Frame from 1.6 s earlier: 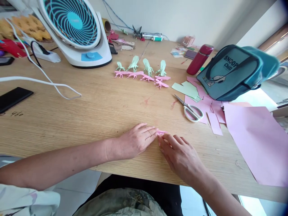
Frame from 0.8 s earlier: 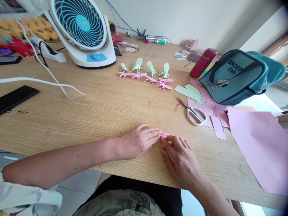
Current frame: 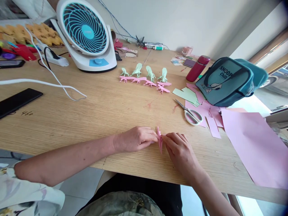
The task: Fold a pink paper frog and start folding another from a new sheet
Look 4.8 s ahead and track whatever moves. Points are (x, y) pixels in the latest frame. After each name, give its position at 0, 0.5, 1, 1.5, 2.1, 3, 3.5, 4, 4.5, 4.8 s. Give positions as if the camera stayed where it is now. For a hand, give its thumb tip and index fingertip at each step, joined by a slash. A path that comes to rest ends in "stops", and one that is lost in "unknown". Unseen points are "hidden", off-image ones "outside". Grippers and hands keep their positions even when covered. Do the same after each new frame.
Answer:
left hand: (154, 142)/(160, 145) (154, 141)/(162, 141) (157, 133)/(155, 133) (159, 135)/(160, 138) (158, 134)/(160, 137) (159, 136)/(159, 136) (159, 135)/(159, 137) (152, 141)/(163, 137) stops
right hand: (166, 142)/(161, 143) (166, 147)/(157, 139) (166, 148)/(158, 141) (166, 148)/(157, 139) (166, 147)/(158, 138) (166, 147)/(158, 140) (167, 147)/(158, 140) (167, 148)/(159, 139) (164, 147)/(157, 137) (166, 146)/(157, 136)

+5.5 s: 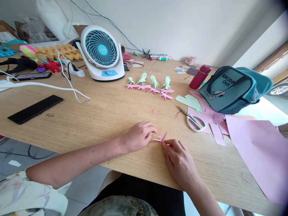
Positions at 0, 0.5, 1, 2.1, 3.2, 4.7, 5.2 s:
pink folded paper frog: (162, 140) (163, 142) (166, 138) (166, 134) (164, 136) (163, 132) (161, 130)
left hand: (150, 132)/(156, 135) (161, 141)/(160, 141) (166, 136)/(164, 135) (164, 133)/(160, 135) (165, 136)/(161, 137) (165, 131)/(160, 133) (164, 130)/(160, 130)
right hand: (166, 150)/(159, 142) (168, 149)/(161, 146) (167, 140)/(167, 140) (164, 134)/(166, 139) (160, 138)/(166, 144) (162, 136)/(164, 140) (161, 134)/(162, 140)

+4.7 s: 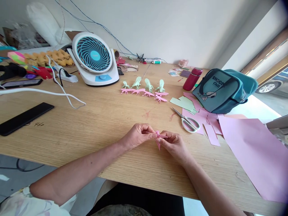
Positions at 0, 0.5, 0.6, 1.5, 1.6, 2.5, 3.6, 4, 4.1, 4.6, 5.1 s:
pink folded paper frog: (158, 137) (155, 134) (155, 134) (154, 134) (154, 134) (155, 137) (147, 124) (141, 117) (138, 114) stops
white-handled scissors: (185, 119) (185, 119) (185, 119) (185, 119) (185, 119) (185, 119) (184, 116) (166, 137) (162, 142) stops
left hand: (160, 136)/(155, 138) (159, 134)/(155, 135) (159, 134)/(154, 136) (160, 134)/(155, 136) (159, 134)/(154, 137) (159, 139)/(155, 142) (153, 123)/(147, 127) (144, 114)/(141, 120) (141, 111)/(138, 116) stops
right hand: (156, 140)/(159, 144) (156, 138)/(157, 145) (156, 138)/(156, 143) (157, 137)/(158, 136) (158, 136)/(159, 136) (158, 137)/(159, 141) (182, 123)/(184, 123) (165, 142)/(163, 149) (163, 147)/(163, 155) (163, 154)/(166, 161) (162, 151)/(164, 160)

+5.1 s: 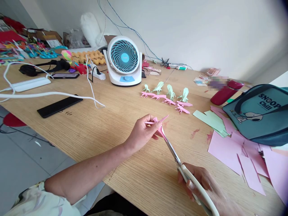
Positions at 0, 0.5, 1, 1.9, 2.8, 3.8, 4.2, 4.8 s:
white-handled scissors: (182, 168) (182, 167) (182, 167) (182, 167) (181, 166) (180, 165) (180, 165) (201, 157)
left hand: (164, 123)/(158, 127) (164, 123)/(158, 128) (164, 123)/(158, 127) (167, 124)/(159, 129) (167, 128)/(159, 130) (168, 128)/(160, 131) (168, 129)/(160, 131) (167, 125)/(159, 128)
right hand: (184, 179)/(181, 188) (182, 178)/(183, 189) (183, 178)/(185, 190) (181, 177)/(184, 190) (179, 175)/(180, 186) (179, 174)/(185, 187) (179, 175)/(184, 187) (199, 163)/(203, 171)

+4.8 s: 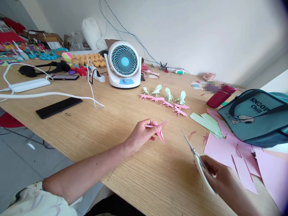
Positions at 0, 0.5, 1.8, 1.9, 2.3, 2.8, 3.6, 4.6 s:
pink folded paper frog: (158, 129) (164, 143) (171, 152) (170, 152) (170, 150) stops
white-handled scissors: (197, 158) (217, 156) stops
left hand: (165, 127)/(157, 130) (172, 144)/(164, 144) (177, 153)/(171, 154) (176, 156)/(170, 154) (177, 153)/(170, 152) (175, 147)/(170, 152) (178, 149)/(172, 153) (178, 150)/(172, 153)
right hand: (195, 164)/(199, 171) (217, 160)/(222, 159) (173, 154)/(174, 155) (172, 153)/(174, 155) (174, 152)/(173, 153) (174, 158)/(170, 155) (176, 159)/(171, 156) (177, 156)/(174, 157)

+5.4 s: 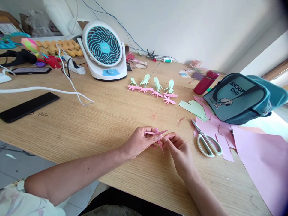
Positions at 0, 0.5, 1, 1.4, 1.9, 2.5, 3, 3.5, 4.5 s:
pink folded paper frog: (159, 136) (159, 137) (158, 135) (160, 134) (161, 137) (162, 136) (162, 140) (162, 140) (167, 140)
left hand: (165, 136)/(162, 140) (165, 139)/(162, 140) (162, 138)/(160, 142) (166, 137)/(161, 141) (165, 138)/(161, 138) (165, 136)/(162, 136) (163, 139)/(161, 139) (163, 138)/(159, 141) (163, 143)/(166, 145)
right hand: (164, 137)/(164, 141) (164, 136)/(163, 144) (161, 138)/(162, 143) (165, 136)/(164, 141) (163, 137)/(161, 142) (165, 137)/(163, 140) (159, 144)/(161, 142) (158, 141)/(160, 143) (169, 136)/(168, 139)

